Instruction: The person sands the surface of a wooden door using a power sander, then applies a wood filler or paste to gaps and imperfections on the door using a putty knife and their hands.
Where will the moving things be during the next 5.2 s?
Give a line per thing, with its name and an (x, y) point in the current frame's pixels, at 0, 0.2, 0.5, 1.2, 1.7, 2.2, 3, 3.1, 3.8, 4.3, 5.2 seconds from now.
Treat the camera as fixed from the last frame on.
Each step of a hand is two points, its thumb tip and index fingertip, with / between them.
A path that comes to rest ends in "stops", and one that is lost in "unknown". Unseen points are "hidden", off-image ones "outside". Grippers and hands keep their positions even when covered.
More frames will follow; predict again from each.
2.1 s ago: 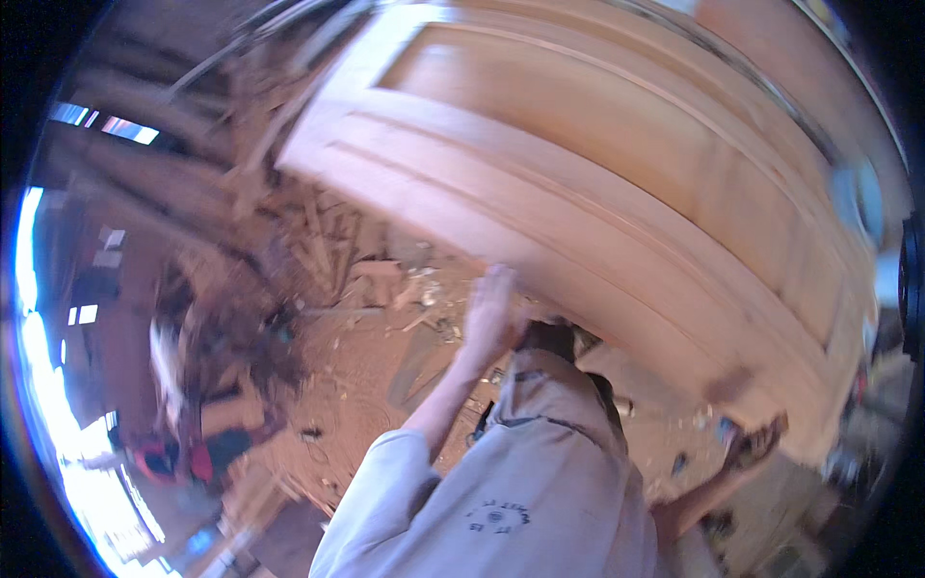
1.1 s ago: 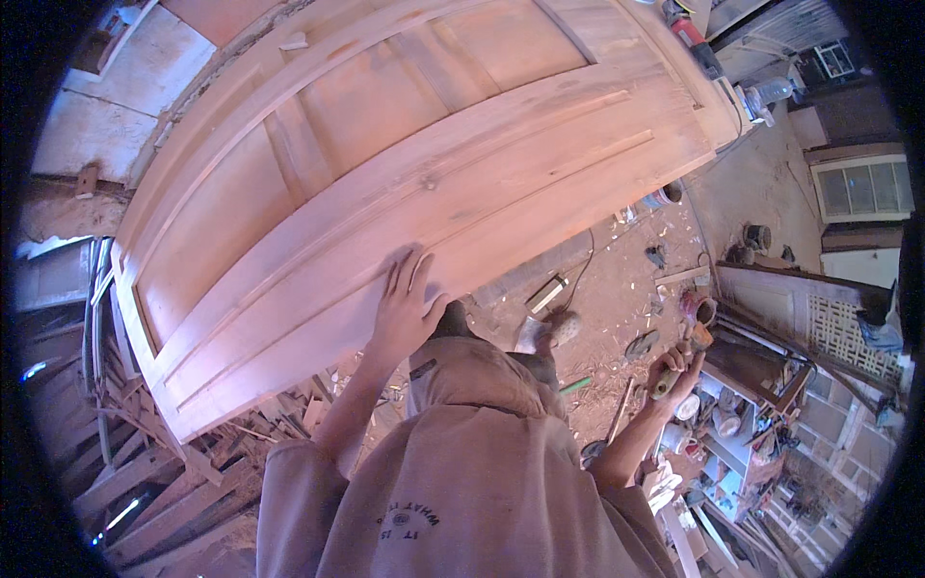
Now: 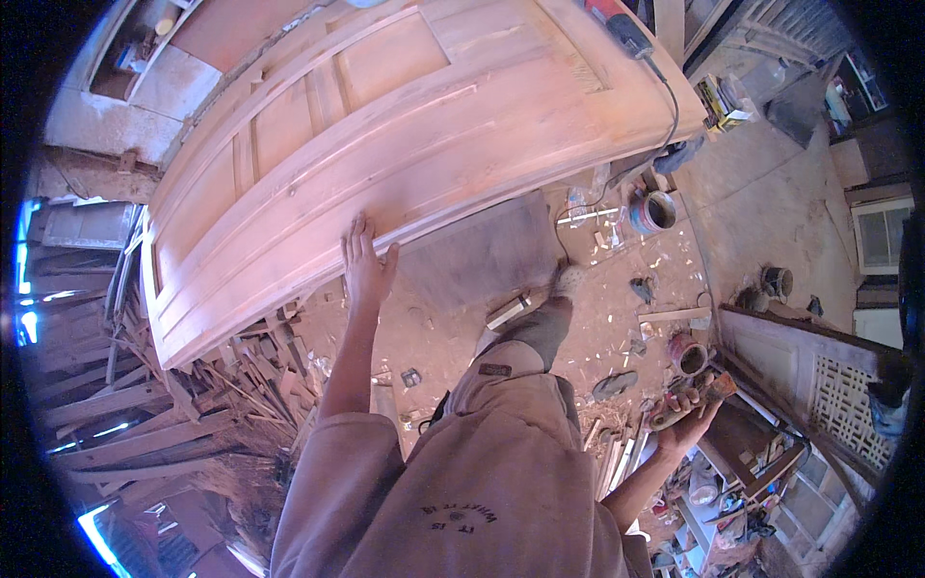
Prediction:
putty knife with dark handle: (694, 400) (714, 363) (745, 254) (736, 198) (733, 184) (734, 178) (704, 173) (699, 178) (720, 196) (708, 143) (698, 134)
left hand: (393, 245)/(369, 221) (388, 244)/(362, 223) (429, 234)/(394, 205) (592, 238)/(574, 194) (521, 209)/(481, 179) (494, 209)/(460, 189) (543, 203)/(516, 171) (554, 202)/(529, 168) (500, 141)/(486, 118) (494, 118)/(470, 103) (476, 131)/(450, 126)
right hand: (721, 401)/(711, 377) (737, 357)/(723, 337) (763, 239)/(745, 237) (747, 180)/(727, 177) (743, 167)/(722, 165) (744, 161)/(728, 163) (710, 157)/(701, 165) (705, 156)/(698, 165) (710, 184)/(706, 190) (705, 137)/(710, 150) (722, 150)/(689, 132)

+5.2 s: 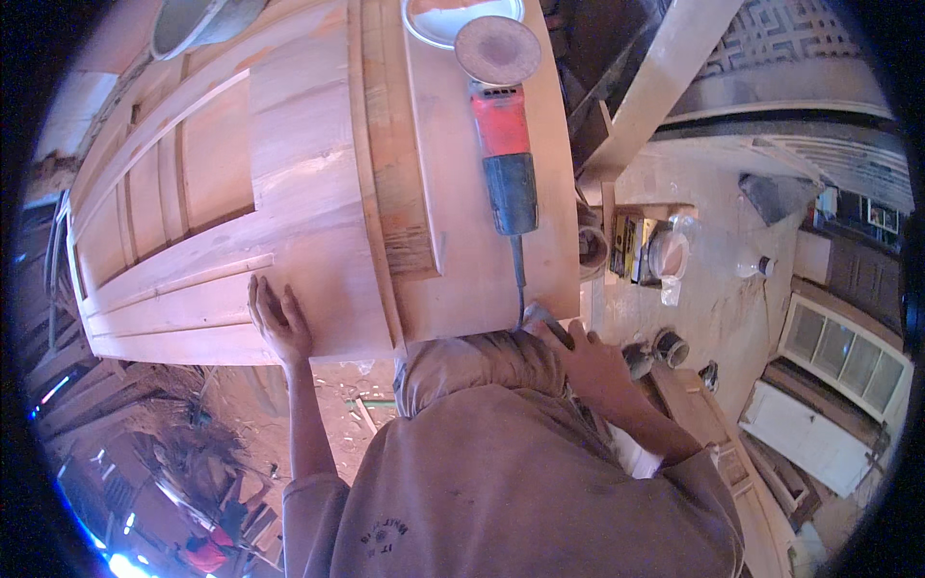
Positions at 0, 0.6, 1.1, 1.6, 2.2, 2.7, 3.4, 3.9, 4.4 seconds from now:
putty knife with dark handle: (554, 329) (687, 70) outside outside outside outside outside outside outside
left hand: (284, 292)/(263, 278) (292, 294)/(268, 281) (302, 301)/(279, 290) (299, 310)/(275, 298) (298, 307)/(275, 292) (300, 305)/(277, 289) (297, 306)/(275, 291) (299, 297)/(276, 282) (297, 297)/(277, 283)
right hand: (571, 360)/(540, 327) (687, 91)/(686, 68) outside outside outside outside outside outside outside

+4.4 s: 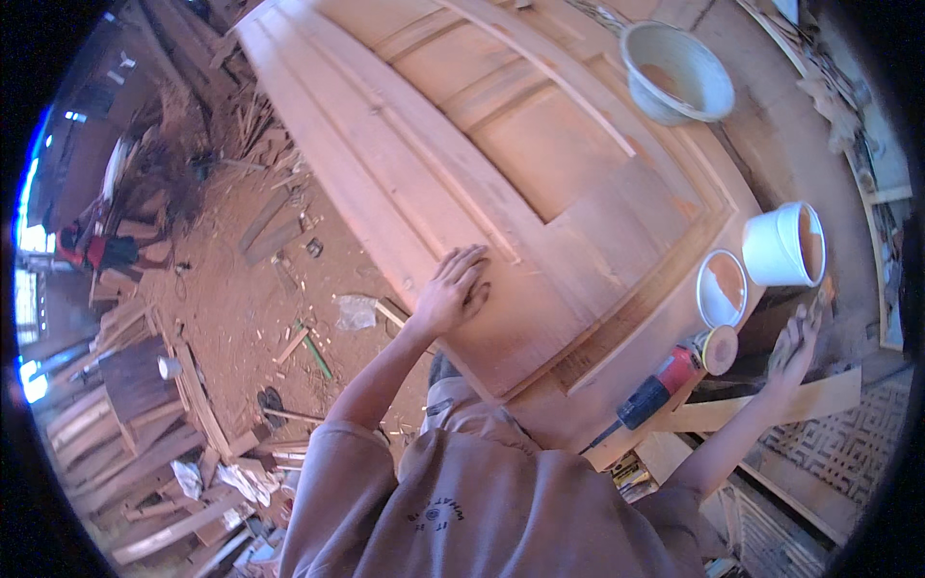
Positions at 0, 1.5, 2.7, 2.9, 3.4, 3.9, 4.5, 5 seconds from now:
putty knife with dark handle: (802, 324) (409, 311) (426, 305) (441, 334) (429, 319) (428, 311) (460, 378) (549, 433)
left hand: (485, 289)/(486, 262) (374, 147)/(371, 121) (384, 151)/(381, 127) (381, 150)/(380, 129) (381, 149)/(380, 128) (384, 150)/(382, 130) (380, 148)/(377, 129) (365, 148)/(367, 128)
right hand: (805, 322)/(810, 308) (405, 317)/(429, 299) (420, 307)/(430, 290) (438, 337)/(448, 321) (421, 325)/(434, 303) (419, 313)/(426, 295) (484, 374)/(467, 362) (569, 440)/(547, 429)

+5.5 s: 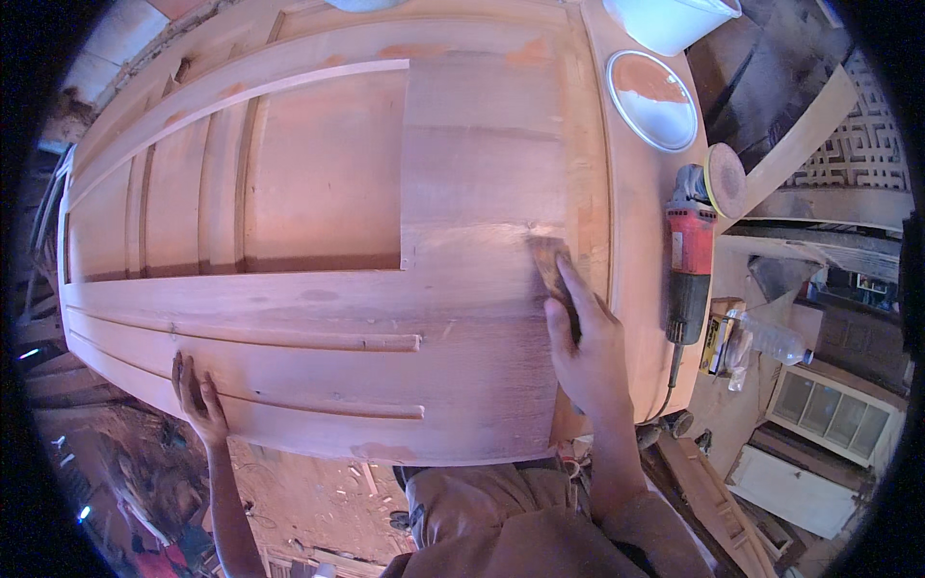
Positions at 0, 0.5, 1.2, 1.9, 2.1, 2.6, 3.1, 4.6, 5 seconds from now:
putty knife with dark handle: (556, 282) (544, 281) (567, 291) (621, 244) (604, 235) (517, 278) (492, 283) (593, 303) (571, 400)
right hand: (554, 305)/(567, 258) (537, 293)/(543, 257) (564, 300)/(570, 260) (618, 251)/(599, 230) (593, 245)/(581, 198) (510, 288)/(517, 251) (485, 284)/(495, 250) (614, 277)/(572, 303) (598, 377)/(562, 395)

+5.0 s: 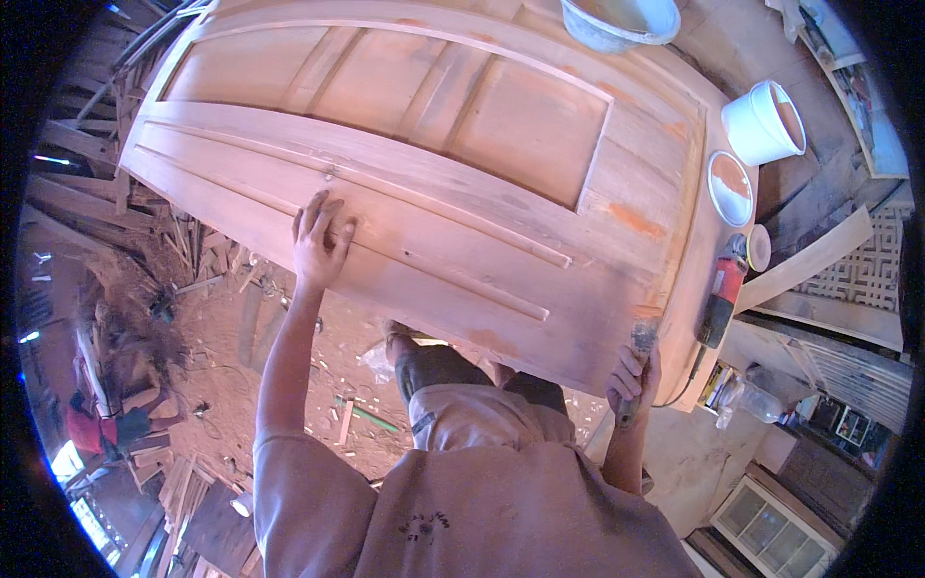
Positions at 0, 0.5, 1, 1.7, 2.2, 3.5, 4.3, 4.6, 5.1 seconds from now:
putty knife with dark handle: (639, 351) (589, 381) (558, 269) (551, 275) (573, 257) (503, 255) (478, 253) (484, 230) (495, 212)
left hand: (350, 224)/(338, 202) (349, 228)/(335, 201) (350, 226)/(338, 199) (355, 234)/(341, 206) (360, 232)/(347, 203) (365, 237)/(353, 210) stops
right hand: (659, 341)/(638, 342) (614, 376)/(587, 382) (551, 276)/(569, 250) (543, 279)/(557, 259) (575, 263)/(568, 244) (500, 247)/(518, 230) (477, 240)/(499, 221) (473, 226)/(496, 210) (487, 219)/(488, 202)

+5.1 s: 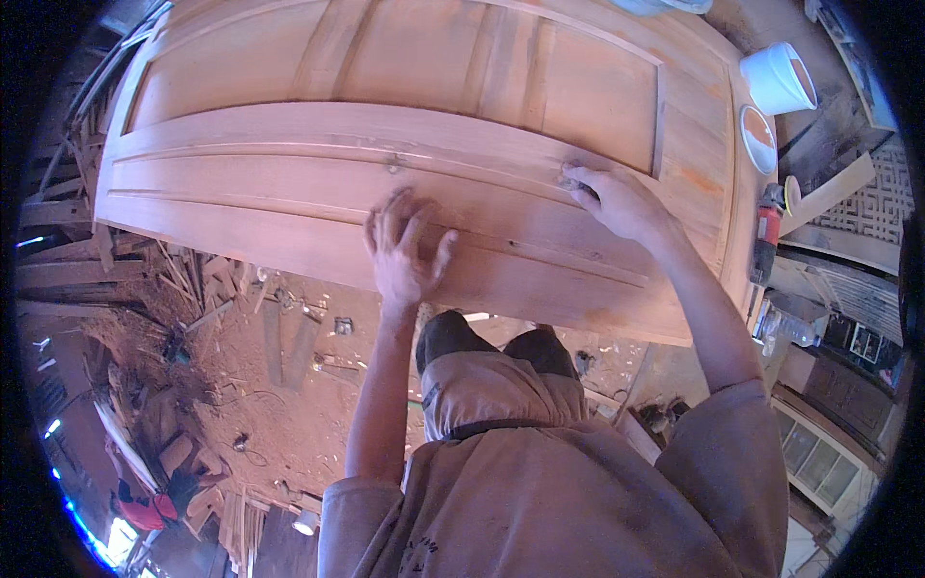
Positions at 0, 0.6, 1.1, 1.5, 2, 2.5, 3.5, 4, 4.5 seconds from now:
putty knife with dark handle: (580, 185) (690, 217) (621, 303) (557, 322) (472, 263) (378, 187) (363, 190) (349, 185) (379, 163)
left hand: (451, 234)/(429, 207) (447, 232)/(428, 208) (466, 250)/(451, 225) (346, 306)/(334, 283) (202, 228)/(180, 211) (193, 195)/(182, 175) (200, 196)/(188, 176) stops
right hand: (575, 194)/(568, 175) (681, 221)/(679, 214) (649, 287)/(626, 305) (583, 305)/(555, 321) (503, 245)/(464, 255) (371, 207)/(393, 169) (355, 202)/(377, 168) (341, 204)/(360, 165) (378, 169)/(376, 148)

